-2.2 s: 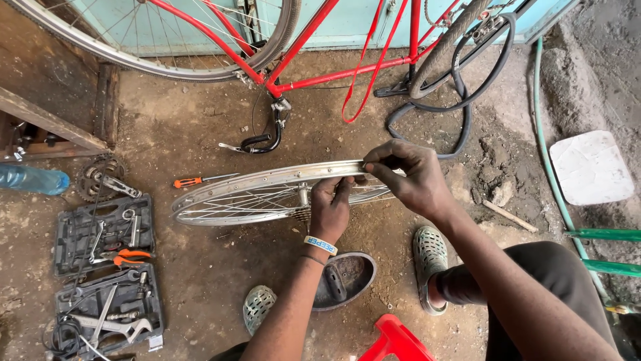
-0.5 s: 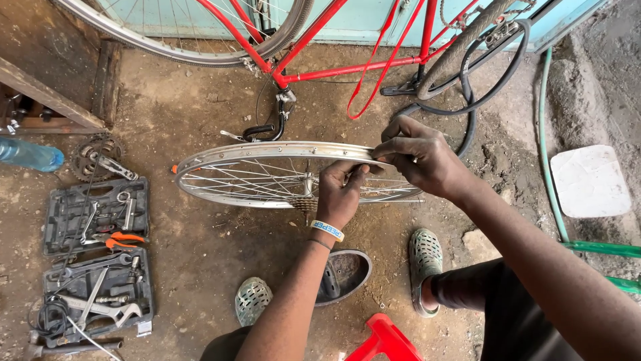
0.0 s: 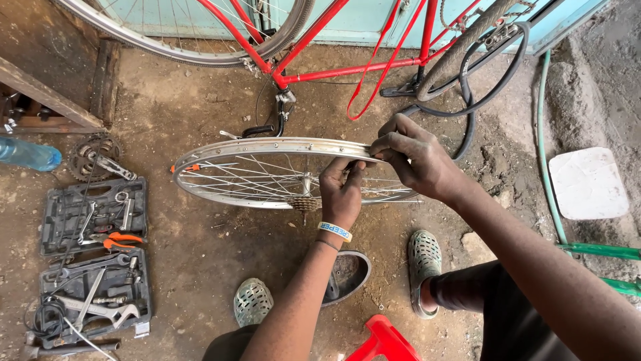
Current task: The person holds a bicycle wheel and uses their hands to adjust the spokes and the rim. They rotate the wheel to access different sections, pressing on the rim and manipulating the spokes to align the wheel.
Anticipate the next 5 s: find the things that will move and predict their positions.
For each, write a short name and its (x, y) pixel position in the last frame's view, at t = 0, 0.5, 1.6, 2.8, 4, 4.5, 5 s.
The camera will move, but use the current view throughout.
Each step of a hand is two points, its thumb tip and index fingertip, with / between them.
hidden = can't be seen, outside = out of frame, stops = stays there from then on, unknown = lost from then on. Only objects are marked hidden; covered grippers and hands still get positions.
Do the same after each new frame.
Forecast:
silver bicycle wheel without tire: (301, 174) (300, 176) (300, 177) (308, 189) (314, 186) (311, 177) (326, 157)
left hand: (363, 163)/(369, 151) (361, 164)/(367, 152) (366, 162)/(373, 151) (380, 184)/(384, 172) (384, 176)/(393, 176) (362, 178)/(366, 167) (371, 154)/(374, 150)
right hand: (375, 148)/(369, 151) (371, 149)/(367, 152) (379, 149)/(371, 155) (393, 172)/(380, 178) (354, 188)/(360, 162) (397, 183)/(391, 168) (398, 160)/(396, 149)

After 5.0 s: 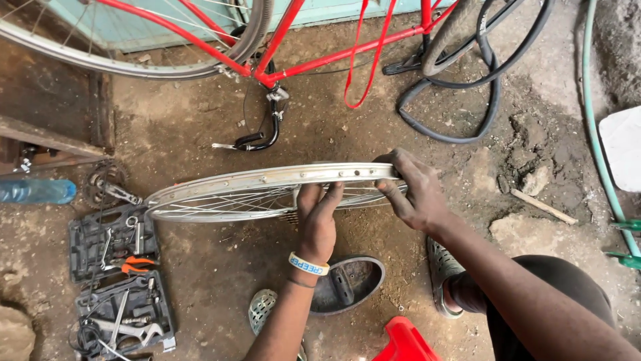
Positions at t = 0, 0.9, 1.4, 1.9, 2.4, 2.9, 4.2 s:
silver bicycle wheel without tire: (288, 192) (284, 179) (279, 180) (281, 180) (280, 182) (277, 190) (281, 187)
left hand: (338, 184)/(345, 176) (290, 172)/(289, 165) (292, 170)/(290, 159) (294, 167)/(291, 157) (290, 174)/(292, 166) (283, 189)/(289, 185) (285, 185)/(292, 190)
right hand: (377, 183)/(376, 166) (363, 189)/(373, 152) (362, 188)/(372, 149) (362, 190)/(372, 150) (360, 190)/(368, 151) (358, 194)/(364, 156) (366, 198)/(382, 204)

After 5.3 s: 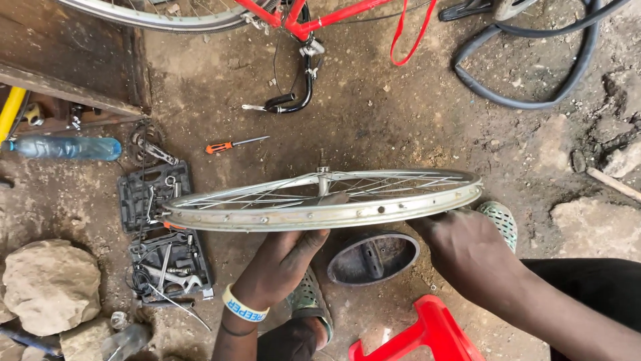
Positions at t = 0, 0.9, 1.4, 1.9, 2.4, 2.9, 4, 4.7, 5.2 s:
silver bicycle wheel without tire: (322, 200) (325, 179) (314, 177) (311, 175) (308, 175) (310, 176) (311, 177) (316, 164) (313, 151)
left hand: (328, 228)/(344, 196) (373, 213)/(377, 203) (365, 190)/(367, 191) (356, 183)/(360, 189) (355, 183)/(358, 190) (355, 186)/(356, 194) (353, 184)/(355, 194) (335, 182)/(341, 183) (323, 166)/(332, 169)
right hand: (433, 230)/(437, 242) (418, 222)/(393, 218) (421, 186)/(435, 183) (404, 187)/(409, 184) (399, 190)/(409, 187) (403, 190)/(406, 187) (413, 190)/(401, 198) (458, 129)/(459, 136) (447, 125)/(443, 132)

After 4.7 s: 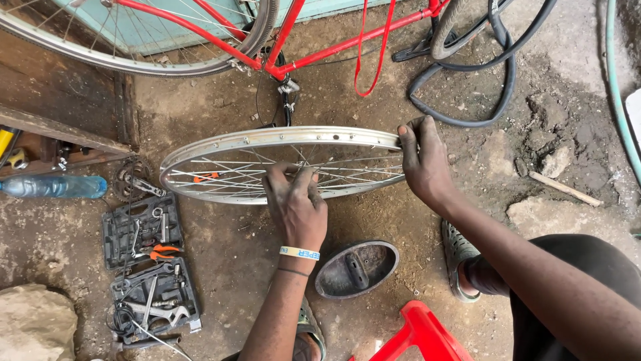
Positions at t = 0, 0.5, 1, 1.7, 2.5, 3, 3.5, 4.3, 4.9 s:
silver bicycle wheel without tire: (295, 165) (292, 153) (290, 164) (286, 169) (288, 163) (288, 165) (287, 174) (290, 166) (298, 153)
left hand: (313, 179)/(317, 179) (301, 164)/(308, 167) (314, 176)/(323, 173) (343, 183)/(343, 168) (322, 156)/(335, 158) (344, 165)/(347, 184) (342, 178)/(350, 181) (348, 169)/(356, 165) (304, 149)/(316, 154)
right hand: (402, 129)/(404, 136) (392, 126)/(392, 133) (388, 142)/(386, 147) (380, 126)/(380, 132) (386, 121)/(386, 126) (384, 124)/(385, 129) (383, 129)/(385, 134) (380, 127)/(384, 131) (395, 108)/(388, 118)

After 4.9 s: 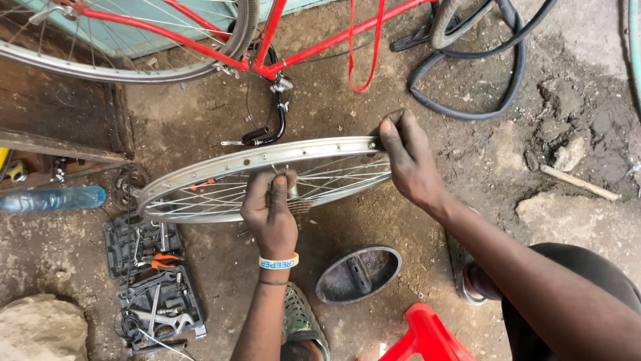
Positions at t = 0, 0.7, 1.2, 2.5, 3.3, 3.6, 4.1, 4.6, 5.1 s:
silver bicycle wheel without tire: (278, 180) (283, 179) (280, 186) (294, 205) (302, 208) (302, 210) (304, 213) (296, 185) (276, 183)
left hand: (284, 177)/(298, 180) (285, 181)/(303, 185) (292, 185)/(312, 187) (335, 203)/(353, 194) (352, 205)/(365, 192) (358, 207)/(364, 188) (357, 209)/(363, 186) (305, 188)/(323, 184) (267, 184)/(284, 183)
right hand: (384, 126)/(376, 135) (391, 122)/(383, 133) (400, 121)/(393, 134) (427, 113)/(424, 127) (422, 118)/(420, 132) (424, 117)/(423, 130) (424, 117)/(423, 130) (437, 105)/(424, 116) (418, 116)/(404, 129)

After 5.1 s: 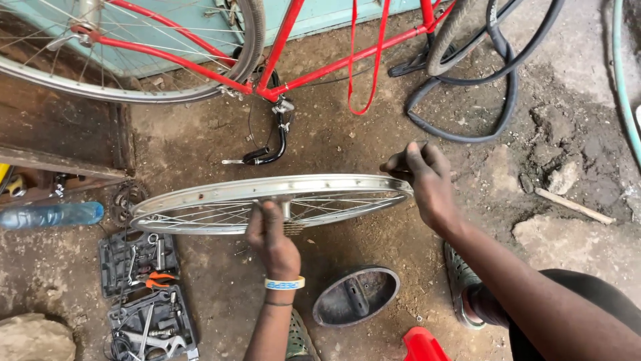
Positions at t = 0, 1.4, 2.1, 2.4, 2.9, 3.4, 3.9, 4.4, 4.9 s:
silver bicycle wheel without tire: (276, 205) (248, 211) (247, 208) (256, 197) (283, 194) (297, 194) (304, 201) (278, 188) (274, 189)
left hand: (268, 205)/(284, 204) (155, 232)/(176, 217) (167, 222)/(180, 212) (187, 202)/(200, 195) (272, 197)/(291, 189) (302, 199)/(317, 186) (329, 208)/(340, 198) (275, 194)/(289, 192) (249, 195)/(264, 196)
right hand: (414, 143)/(401, 155) (401, 159)/(393, 170) (391, 167)/(386, 179) (395, 163)/(390, 171) (394, 152)/(396, 163) (377, 180)/(372, 176) (336, 211)/(339, 219) (363, 169)/(372, 160) (364, 161)/(371, 144)

